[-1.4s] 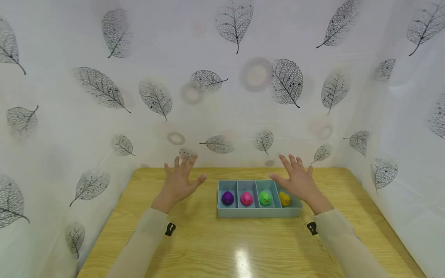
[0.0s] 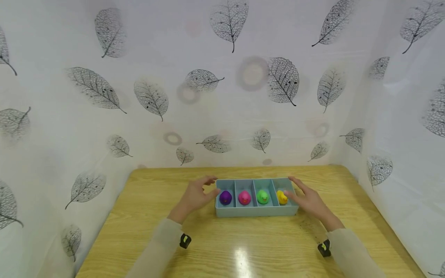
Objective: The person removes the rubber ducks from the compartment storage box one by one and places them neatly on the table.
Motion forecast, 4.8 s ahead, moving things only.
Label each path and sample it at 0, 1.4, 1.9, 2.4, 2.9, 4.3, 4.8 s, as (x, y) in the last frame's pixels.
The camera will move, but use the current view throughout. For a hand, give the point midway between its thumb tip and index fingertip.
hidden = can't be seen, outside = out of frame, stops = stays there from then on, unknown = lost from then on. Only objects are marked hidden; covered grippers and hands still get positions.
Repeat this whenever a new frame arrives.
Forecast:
purple rubber duck: (225, 198) (225, 198) (225, 198) (225, 198) (225, 197) (225, 189) (212, 183)
left hand: (218, 185) (226, 196) (226, 197) (226, 197) (226, 198) (225, 192) (213, 184)

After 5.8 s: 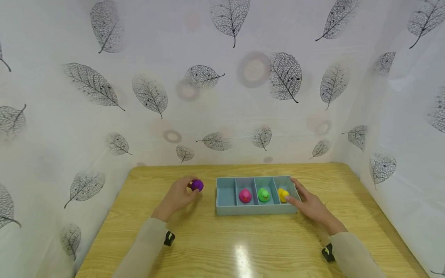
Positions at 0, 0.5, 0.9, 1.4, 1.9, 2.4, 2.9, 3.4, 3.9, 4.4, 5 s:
left hand: (198, 187) (194, 188) (193, 187) (193, 187) (193, 187) (193, 187) (202, 180) (220, 180) (234, 184) (243, 187) (247, 192)

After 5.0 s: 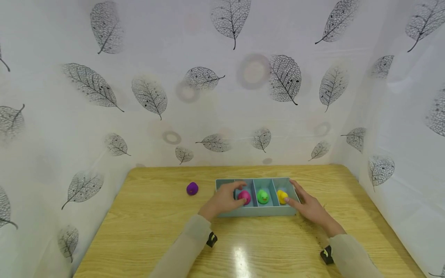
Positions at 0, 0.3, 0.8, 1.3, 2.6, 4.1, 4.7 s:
pink rubber duck: (244, 198) (244, 198) (244, 198) (244, 198) (246, 198) (226, 180) (212, 179)
left hand: (246, 193) (246, 195) (247, 196) (247, 196) (247, 198) (228, 180) (214, 178)

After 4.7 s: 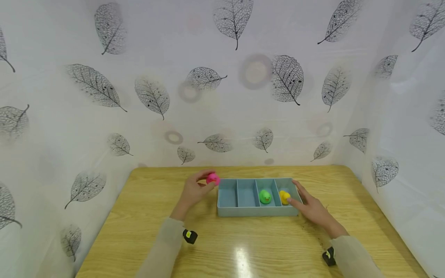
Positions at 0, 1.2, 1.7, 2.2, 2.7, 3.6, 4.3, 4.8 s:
pink rubber duck: (213, 179) (187, 181) (181, 183) (180, 186) stops
left hand: (216, 178) (187, 179) (181, 181) (181, 183) (181, 185) (178, 186) (178, 188) (176, 184)

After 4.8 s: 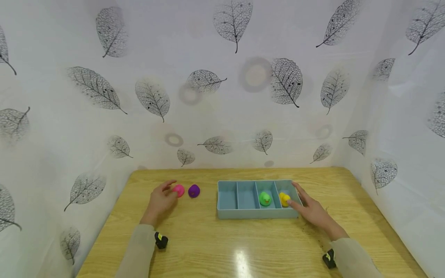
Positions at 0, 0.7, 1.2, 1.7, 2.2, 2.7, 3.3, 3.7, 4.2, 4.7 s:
left hand: (176, 186) (198, 176) (218, 180) (230, 181) (241, 184) (253, 188) (260, 190) (264, 191) (267, 194) (268, 196)

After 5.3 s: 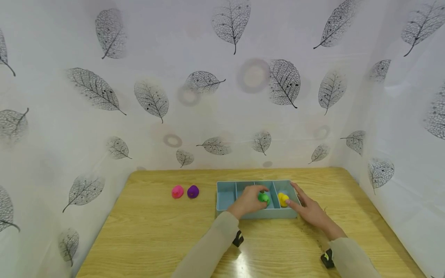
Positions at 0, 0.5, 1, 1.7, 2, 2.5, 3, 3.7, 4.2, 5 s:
green rubber duck: (264, 198) (265, 198) (265, 199) (266, 198) (265, 197) (264, 195) (262, 190) (255, 184) (246, 181) (229, 178)
left hand: (268, 198) (268, 199) (267, 199) (268, 198) (268, 197) (267, 194) (265, 190) (258, 184) (248, 181) (230, 177)

